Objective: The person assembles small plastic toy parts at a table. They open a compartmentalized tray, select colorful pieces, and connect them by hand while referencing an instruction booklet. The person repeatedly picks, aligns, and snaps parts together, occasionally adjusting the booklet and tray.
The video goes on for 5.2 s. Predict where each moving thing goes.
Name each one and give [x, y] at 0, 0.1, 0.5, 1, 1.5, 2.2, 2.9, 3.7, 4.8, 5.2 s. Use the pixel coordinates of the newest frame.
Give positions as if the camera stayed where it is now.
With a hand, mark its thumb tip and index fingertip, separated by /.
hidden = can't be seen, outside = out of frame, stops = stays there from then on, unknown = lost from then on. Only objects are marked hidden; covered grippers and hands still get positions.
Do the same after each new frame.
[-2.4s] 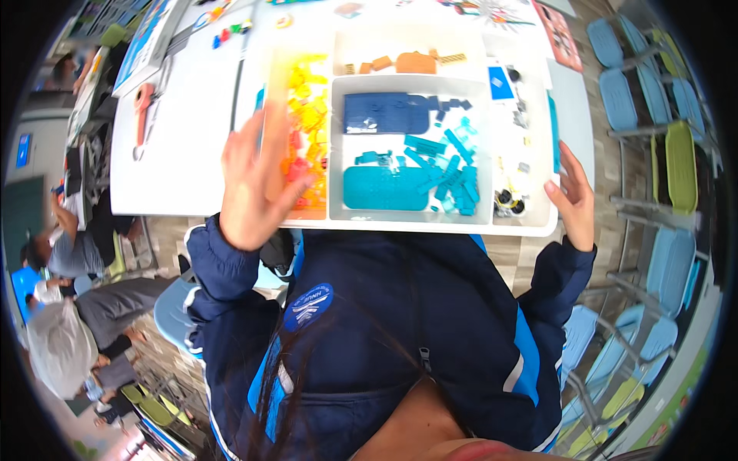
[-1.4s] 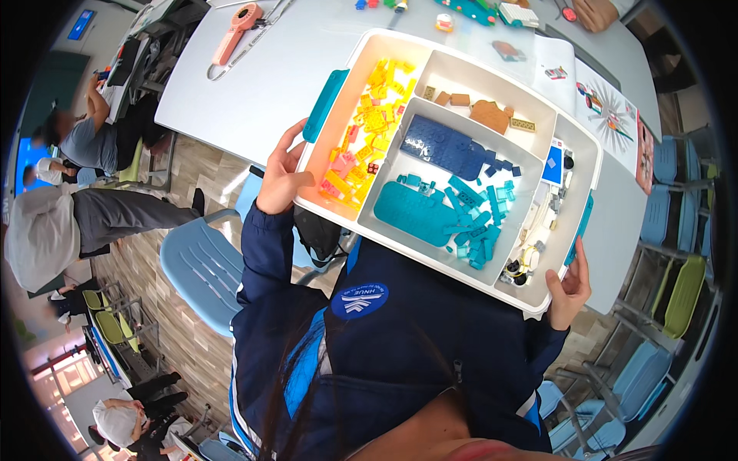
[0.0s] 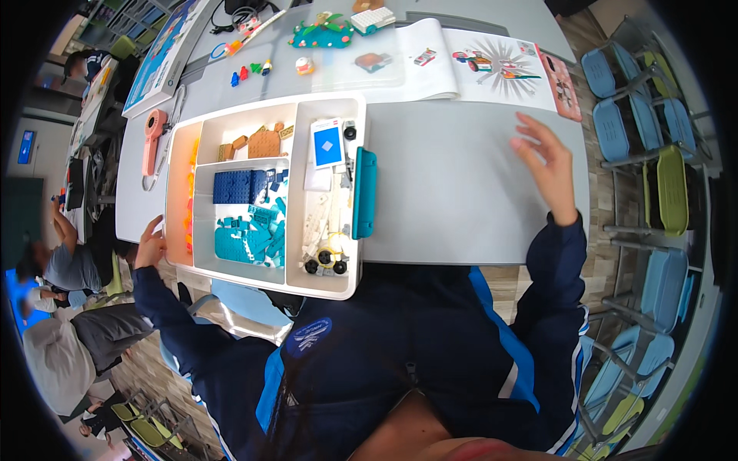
open instruction booklet: [452, 62] [452, 62] [452, 62] [439, 57] [428, 52] [426, 56] [457, 66] [570, 18] [467, 77] [471, 77]
left hand: [163, 249]/[163, 218] [145, 237]/[138, 211] [422, 111]/[435, 75] [441, 94]/[454, 78] [432, 79]/[444, 63] [418, 84]/[443, 67] [442, 105]/[459, 66] [519, 15]/outside [470, 99]/[472, 84] [482, 101]/[485, 84]
right hand: [513, 146]/[519, 116] [514, 127]/[520, 101] [532, 84]/[542, 66] [514, 108]/[526, 92] [511, 107]/[526, 83] [507, 107]/[534, 87] [553, 80]/[557, 60] [622, 89]/[625, 73] [579, 125]/[580, 106] [579, 123]/[583, 104]

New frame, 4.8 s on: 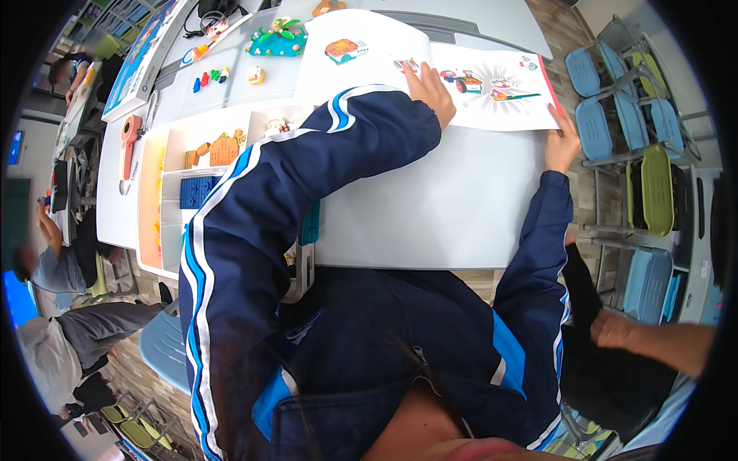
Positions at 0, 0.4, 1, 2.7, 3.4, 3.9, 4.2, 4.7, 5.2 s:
white compartment tray with teal latches: [208, 184] [208, 184] [208, 184] [208, 184] [208, 184] [208, 184] [208, 184] [217, 202] [214, 198]
left hand: [432, 98]/[434, 83] [446, 99]/[449, 82] [322, 176]/[351, 138] [339, 250]/[351, 201] outside [232, 94]/[266, 75] [231, 51]/[237, 37] [270, 90]/[270, 65] [271, 81]/[272, 63]
right hand: [552, 123]/[553, 103] [553, 121]/[557, 101] [448, 119]/[453, 78] [439, 154]/[408, 129] [434, 176]/[411, 163] [432, 177]/[409, 166] [429, 178]/[410, 168] [294, 213]/[319, 143] [278, 208]/[300, 145]

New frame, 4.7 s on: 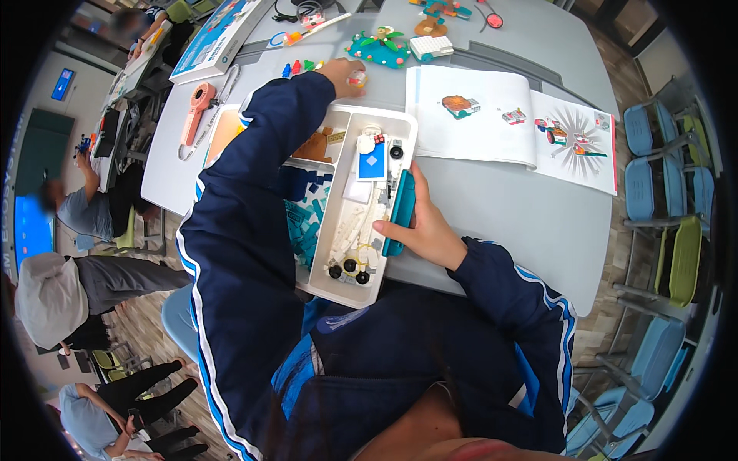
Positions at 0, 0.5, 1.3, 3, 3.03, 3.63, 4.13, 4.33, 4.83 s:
white compartment tray with teal latches: [317, 198] [301, 191] [286, 189] stops
small round white, yellow and pink toy figure: [357, 78] [362, 73] hidden [473, 224] stops
white toy plate with red and brown studs: hidden hidden hidden [335, 1] [343, 0] [425, 123] [479, 248] [479, 251] [475, 257]
gray flexible toy tube: hidden hidden hidden hidden hidden hidden [480, 255] [480, 258] [486, 271]
blue and white card pack: [371, 160] [354, 154] hidden [347, 151] stops
left hand: [361, 94]/[364, 69] [365, 86]/[369, 68] [457, 216]/[455, 192] outside outside [475, 263]/[491, 244] [479, 265]/[481, 225] [482, 261]/[482, 240] [476, 265]/[476, 243]
right hand: [380, 224]/[412, 162] [361, 215]/[391, 158] [488, 220]/[506, 188] [500, 232]/[500, 221] [503, 233]/[504, 221] [481, 260]/[489, 240] [494, 255]/[502, 244] [495, 257]/[500, 252] [504, 275]/[511, 273]

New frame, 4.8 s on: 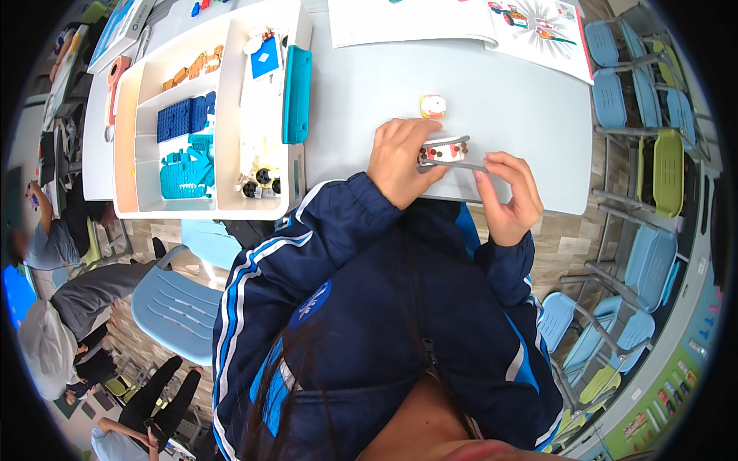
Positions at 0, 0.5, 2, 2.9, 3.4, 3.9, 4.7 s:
gray flexible toy tube: [459, 165] [475, 186] [487, 189] [532, 219] [399, 200] [334, 169] [281, 147]
gray flexible toy tube: [447, 141] [458, 148] [463, 150] [484, 144] [424, 181] [334, 186] [286, 131]
left hand: [446, 161]/[441, 135] [448, 170]/[448, 145] [453, 177]/[449, 152] [438, 174]/[434, 114] [370, 169]/[450, 184] [312, 198]/[357, 196] [266, 116]/[273, 109]
right hand: [483, 169]/[492, 163] [433, 181]/[444, 174] [470, 151]/[477, 144] [506, 135]/[501, 135] [423, 137]/[430, 122] [382, 158]/[351, 129] [479, 118]/[463, 84]

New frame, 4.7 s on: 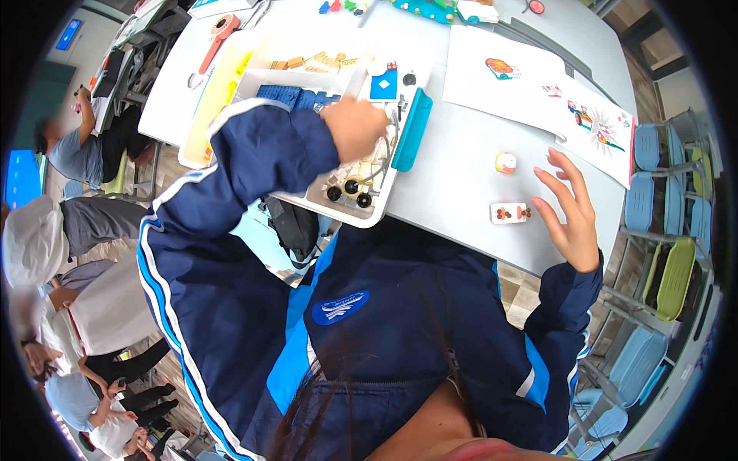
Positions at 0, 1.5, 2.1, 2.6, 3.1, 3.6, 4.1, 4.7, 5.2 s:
gray flexible toy tube: [378, 167] [380, 131] stops
blue and white card pack: [384, 83] [384, 83] [384, 83] [384, 83] [395, 91] [400, 57] [401, 75] [398, 84] [398, 84]
left hand: [369, 135]/[376, 131] [213, 102]/[207, 94] [222, 104]/[228, 97] [262, 129]/[284, 121] [363, 160]/[357, 148] [361, 161]/[364, 154] [358, 152]/[352, 151] [343, 148]/[335, 152] [338, 155]/[329, 158]
right hand: [542, 200]/[541, 170] [563, 212]/[559, 201] [567, 211]/[564, 201] [495, 130]/[481, 112] [409, 99]/[385, 85] [412, 50]/[401, 46] [404, 53]/[391, 50] [412, 67]/[414, 62] [396, 64]/[393, 61]

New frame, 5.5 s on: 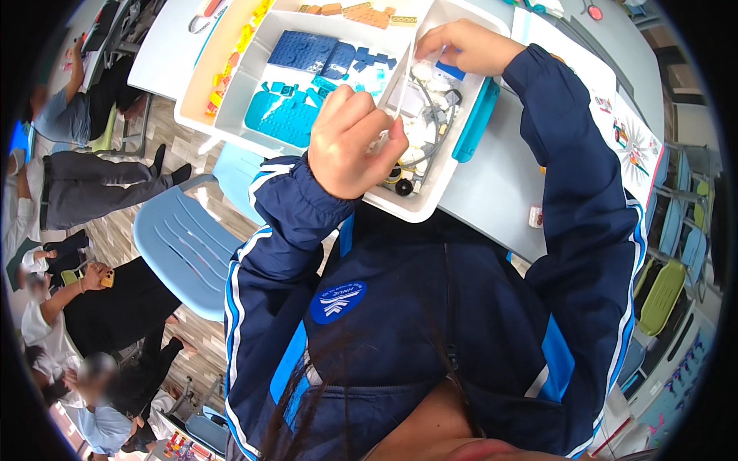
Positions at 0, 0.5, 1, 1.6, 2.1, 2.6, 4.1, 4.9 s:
left hand: [391, 127]/[386, 129] [397, 124]/[388, 124] [387, 140]/[388, 142] [390, 148]/[377, 145] [407, 160]/[423, 152] [416, 78]/[444, 72] [443, 34]/[447, 17] [385, 143]/[401, 123]
right hand: [446, 55]/[421, 55] [457, 87]/[440, 84] [531, 133]/[513, 123] [434, 114]/[436, 107] [566, 169]/[563, 147] [586, 204]/[590, 189] [577, 196]/[580, 189] [527, 227]/[545, 196]

